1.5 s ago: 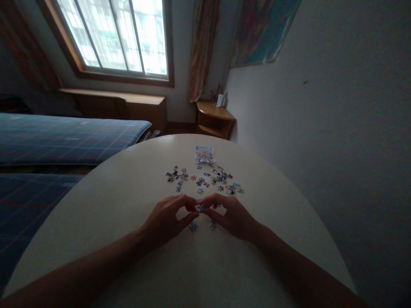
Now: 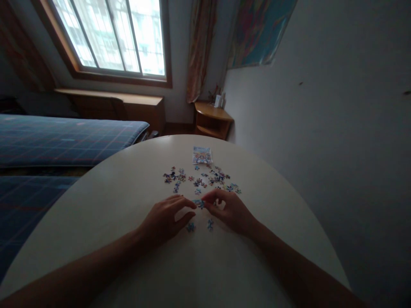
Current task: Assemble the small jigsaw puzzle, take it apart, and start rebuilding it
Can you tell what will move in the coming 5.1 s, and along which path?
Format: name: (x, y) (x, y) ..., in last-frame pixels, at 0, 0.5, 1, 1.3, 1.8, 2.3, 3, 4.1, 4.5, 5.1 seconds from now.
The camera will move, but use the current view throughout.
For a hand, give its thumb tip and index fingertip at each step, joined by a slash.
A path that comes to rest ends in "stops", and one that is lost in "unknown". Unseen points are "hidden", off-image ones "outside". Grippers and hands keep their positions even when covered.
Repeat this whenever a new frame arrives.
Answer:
blue puzzle piece: (200, 204) (210, 204) (211, 204) (211, 204) (211, 205) (210, 205) (210, 205) (210, 205) hidden hidden
blue puzzle piece: (210, 225) (210, 225) (210, 225) (210, 225) (210, 225) (210, 225) (210, 222) (203, 204) stops
left hand: (192, 213)/(195, 209) (194, 228)/(203, 209) (193, 229)/(203, 210) (193, 229)/(202, 210) (193, 229)/(202, 209) (192, 227)/(202, 208) (190, 225)/(202, 210) (191, 220)/(201, 206) (192, 222)/(203, 205) (191, 217)/(201, 203)
right hand: (206, 204)/(202, 202) (214, 204)/(208, 202) (210, 208)/(207, 204) (211, 207)/(209, 207) (213, 209)/(208, 209) (211, 232)/(210, 223) (212, 224)/(209, 219) (205, 209)/(205, 203) stops

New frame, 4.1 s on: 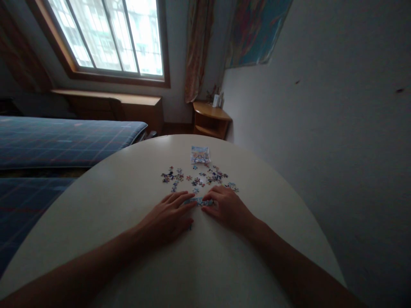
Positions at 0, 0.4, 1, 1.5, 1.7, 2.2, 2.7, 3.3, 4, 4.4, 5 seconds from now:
blue puzzle piece: (201, 203) (200, 202) (200, 201) (195, 210) (197, 207) (196, 201) (200, 202) (200, 203) hidden hidden hidden
blue puzzle piece: (189, 226) (189, 226) (189, 226) (189, 226) (189, 226) (189, 226) (189, 226) (189, 226) (189, 226) (192, 221) (198, 210)
left hand: (189, 219)/(199, 205) (190, 221)/(201, 205) (189, 216)/(199, 202) (189, 204)/(189, 197) (189, 206)/(189, 198) (188, 209)/(193, 203) (189, 217)/(199, 206) (190, 218)/(200, 204) (187, 233)/(190, 224) (189, 226)/(189, 222) (188, 221)/(198, 217)
right hand: (203, 208)/(203, 202) (205, 206)/(201, 204) (206, 206)/(203, 204) (196, 218)/(188, 205) (195, 214)/(190, 204) (202, 208)/(199, 202) (203, 207)/(201, 199) (207, 208)/(201, 205) (203, 223)/(201, 217) (195, 228)/(195, 219) (202, 216)/(201, 211)

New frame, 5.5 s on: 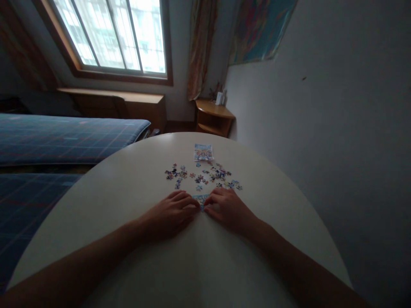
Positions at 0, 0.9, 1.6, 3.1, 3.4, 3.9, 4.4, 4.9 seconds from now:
blue patterned puzzle piece: hidden hidden hidden (220, 192) (221, 193) (223, 197) (202, 199) (198, 200)
left hand: (193, 217)/(201, 214) (191, 221)/(205, 212) (191, 223)/(205, 210) (186, 204)/(195, 199) stops
right hand: (206, 209)/(204, 206) (210, 210)/(209, 206) (210, 209)/(207, 207) (225, 194)/(219, 191) (223, 195)/(220, 193) (227, 199)/(225, 197) (206, 199)/(202, 194) (203, 205)/(199, 199)

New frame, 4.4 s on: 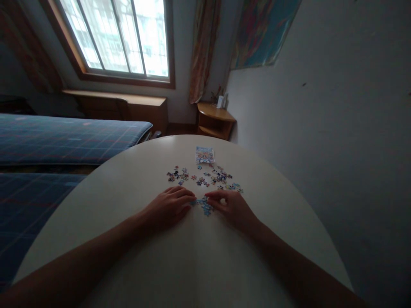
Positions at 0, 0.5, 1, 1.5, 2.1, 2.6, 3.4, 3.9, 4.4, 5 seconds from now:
blue patterned puzzle piece: hidden hidden hidden hidden hidden hidden (236, 186) (235, 183) (203, 209) (206, 206)
left hand: (189, 206)/(197, 202) (189, 206)/(197, 204) (190, 210)/(203, 206) (192, 215)/(202, 212) (194, 216)/(204, 210) (188, 208)/(196, 206) (186, 208)/(199, 207) (187, 209)/(198, 207) (188, 211)/(199, 207) (192, 223)/(208, 212)
right hand: (207, 201)/(204, 196) (204, 207)/(201, 201) (206, 207)/(201, 202) (207, 206)/(202, 203) (207, 206)/(202, 204) (220, 191)/(213, 190) (238, 185)/(237, 185) (237, 185)/(236, 182) (207, 211)/(204, 211) (211, 206)/(208, 206)

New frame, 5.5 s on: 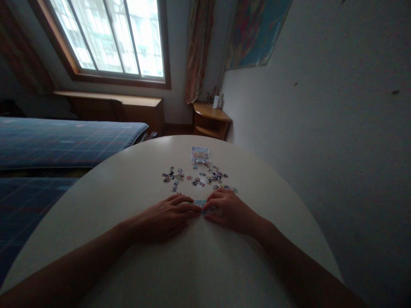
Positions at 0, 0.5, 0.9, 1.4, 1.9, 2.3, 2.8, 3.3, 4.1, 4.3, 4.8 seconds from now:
multicolored puzzle piece: hidden hidden hidden hidden hidden hidden (238, 189) (235, 190) (212, 204) (209, 207) (208, 208)
left hand: (185, 221)/(202, 217) (186, 222)/(202, 219) (185, 223)/(202, 220) (177, 201)/(182, 201) (177, 197)/(182, 195) (176, 198)/(181, 197) (178, 199)/(184, 198) (178, 199)/(185, 198) (187, 220)/(198, 215) (186, 221)/(198, 215) (185, 223)/(200, 214)
right hand: (206, 217)/(203, 212) (233, 185)/(227, 182) (227, 188)/(226, 186) (234, 184)/(230, 183) (236, 183)/(232, 180) (235, 184)/(233, 179) (239, 179)/(236, 177) (236, 191)/(235, 190) (214, 205)/(212, 205) (212, 210)/(210, 210) (211, 212)/(207, 211)

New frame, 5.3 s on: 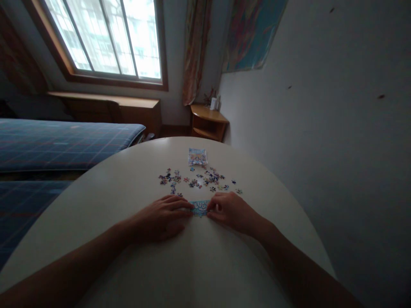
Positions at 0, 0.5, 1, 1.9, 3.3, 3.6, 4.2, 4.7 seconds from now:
assembled blue puzzle section: (200, 207) (200, 207) (201, 207) (202, 216) stops
multicolored puzzle piece: (207, 212) (207, 213) (208, 216) (210, 222) stops
left hand: (181, 227)/(196, 217) (181, 227)/(196, 217) (180, 228)/(195, 217) (182, 228)/(195, 225) (181, 230)/(194, 224) (181, 230)/(194, 224) (179, 207)/(186, 205) (171, 195)/(177, 193)
right hand: (210, 214)/(209, 214) (212, 217)/(206, 216) (224, 210)/(210, 213) (226, 182)/(221, 177) (217, 188)/(215, 186) (218, 188)/(216, 185) (224, 183)/(221, 183) (212, 193)/(208, 185)

